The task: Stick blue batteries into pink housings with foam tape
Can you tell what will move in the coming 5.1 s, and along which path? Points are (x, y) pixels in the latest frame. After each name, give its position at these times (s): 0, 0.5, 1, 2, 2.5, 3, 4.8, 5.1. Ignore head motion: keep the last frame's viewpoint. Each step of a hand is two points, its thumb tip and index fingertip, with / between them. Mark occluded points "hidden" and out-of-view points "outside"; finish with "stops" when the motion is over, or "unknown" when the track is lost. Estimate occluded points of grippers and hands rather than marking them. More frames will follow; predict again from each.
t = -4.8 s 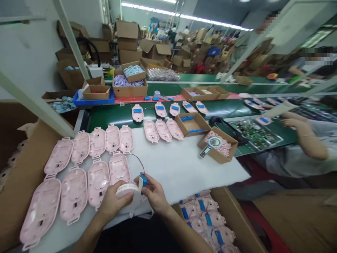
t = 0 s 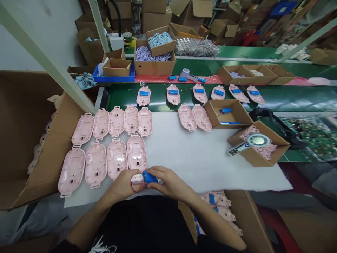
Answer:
white foam tape roll: (137, 181) (146, 185) (130, 174) (135, 178) (119, 175) (104, 172) hidden (147, 177)
blue battery pack: (150, 178) (252, 133) (186, 108) (182, 109) (121, 93) (126, 93) stops
blue battery pack: (226, 110) (226, 110) (226, 110) (226, 110) (226, 110) (226, 110) (230, 96) (167, 155)
pink plastic housing: (187, 118) (187, 118) (187, 118) (182, 116) (121, 97) (126, 96) stops
left hand: (147, 184)/(144, 183) (150, 186)/(147, 185) (132, 169)/(130, 169) (134, 173)/(133, 172) unknown
right hand: (148, 186)/(143, 172) (236, 137)/(230, 122) (186, 111)/(185, 105) (182, 111)/(179, 106) (121, 94)/(119, 91) (117, 118)/(115, 124) (230, 94)/(230, 93) (174, 156)/(170, 143)

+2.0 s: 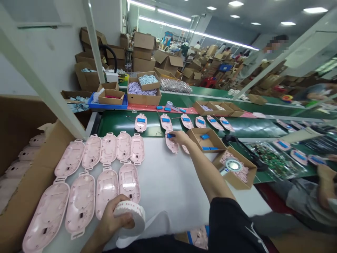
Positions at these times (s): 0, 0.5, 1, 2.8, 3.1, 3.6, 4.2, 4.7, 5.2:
white foam tape roll: (130, 217) (113, 215) (95, 212) hidden (142, 214) (139, 214) (137, 214) (129, 218) (129, 219)
blue battery pack: (171, 136) (115, 118) (120, 119) stops
blue battery pack: (205, 136) (205, 136) (205, 136) (208, 128) (164, 185) (154, 205) (204, 134) (187, 133) (188, 134)
pink plastic housing: (171, 142) (115, 123) (119, 122) stops
right hand: (171, 139)/(168, 133) (116, 121)/(114, 117) (113, 147)/(109, 152) (206, 127)/(206, 126) (169, 187)/(164, 173) (155, 217)/(147, 198) (201, 140)/(204, 130) (186, 136)/(184, 130) (187, 137)/(185, 131)

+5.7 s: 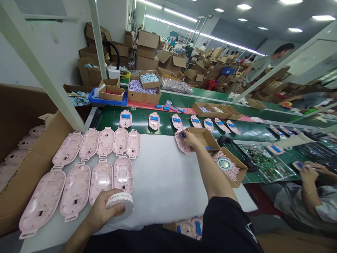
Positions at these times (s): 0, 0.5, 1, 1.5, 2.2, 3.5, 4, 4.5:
white foam tape roll: (120, 206) (120, 205) (118, 206) (122, 210) (115, 193) (108, 197) (121, 196) (122, 203)
blue battery pack: (201, 148) (201, 148) (201, 148) (201, 148) (201, 148) hidden (152, 168) (141, 187)
left hand: (125, 203)/(124, 201) (126, 202)/(125, 201) (124, 203)/(124, 202) (126, 208)/(127, 201) (107, 196)/(110, 180) (106, 200)/(103, 189) (121, 198)/(118, 185) (126, 203)/(125, 196)
right hand: (184, 140)/(180, 133) (182, 141)/(178, 135) (181, 141)/(178, 139) (179, 139)/(177, 136) (127, 231)/(122, 230) (196, 135)/(200, 136) (156, 162)/(147, 157) (142, 187)/(138, 177)

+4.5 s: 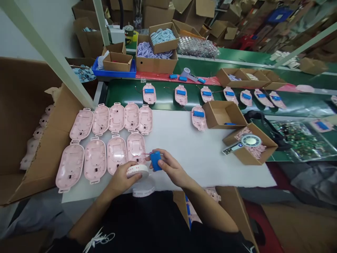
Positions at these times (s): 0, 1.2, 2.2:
white foam tape roll: (137, 174) (133, 173) (115, 182)
blue battery pack: (156, 161) (147, 165) (148, 109)
left hand: (141, 173)/(139, 168) (138, 172)/(138, 168) (117, 177)/(119, 172)
right hand: (158, 160)/(152, 152) (148, 170)/(146, 157) (147, 114)/(147, 106)

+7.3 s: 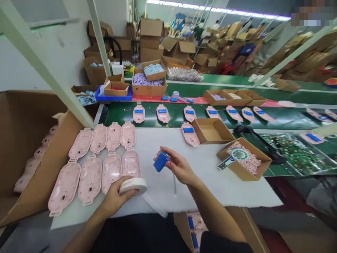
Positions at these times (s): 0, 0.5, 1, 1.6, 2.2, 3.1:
white foam tape roll: (133, 186) (130, 194) (128, 194) (131, 205) (100, 198) (103, 197)
blue battery pack: (161, 162) (149, 178) (141, 191) (175, 157) (124, 129) (124, 133)
left hand: (135, 190)/(133, 181) (133, 198)/(134, 192) (131, 198)/(136, 192) (133, 201)/(134, 195) (98, 194)/(103, 185) (101, 193)/(106, 186)
right hand: (168, 161)/(161, 149) (150, 184)/(145, 169) (139, 202)/(135, 183) (168, 162)/(170, 151) (125, 132)/(122, 126) (128, 134)/(123, 132)

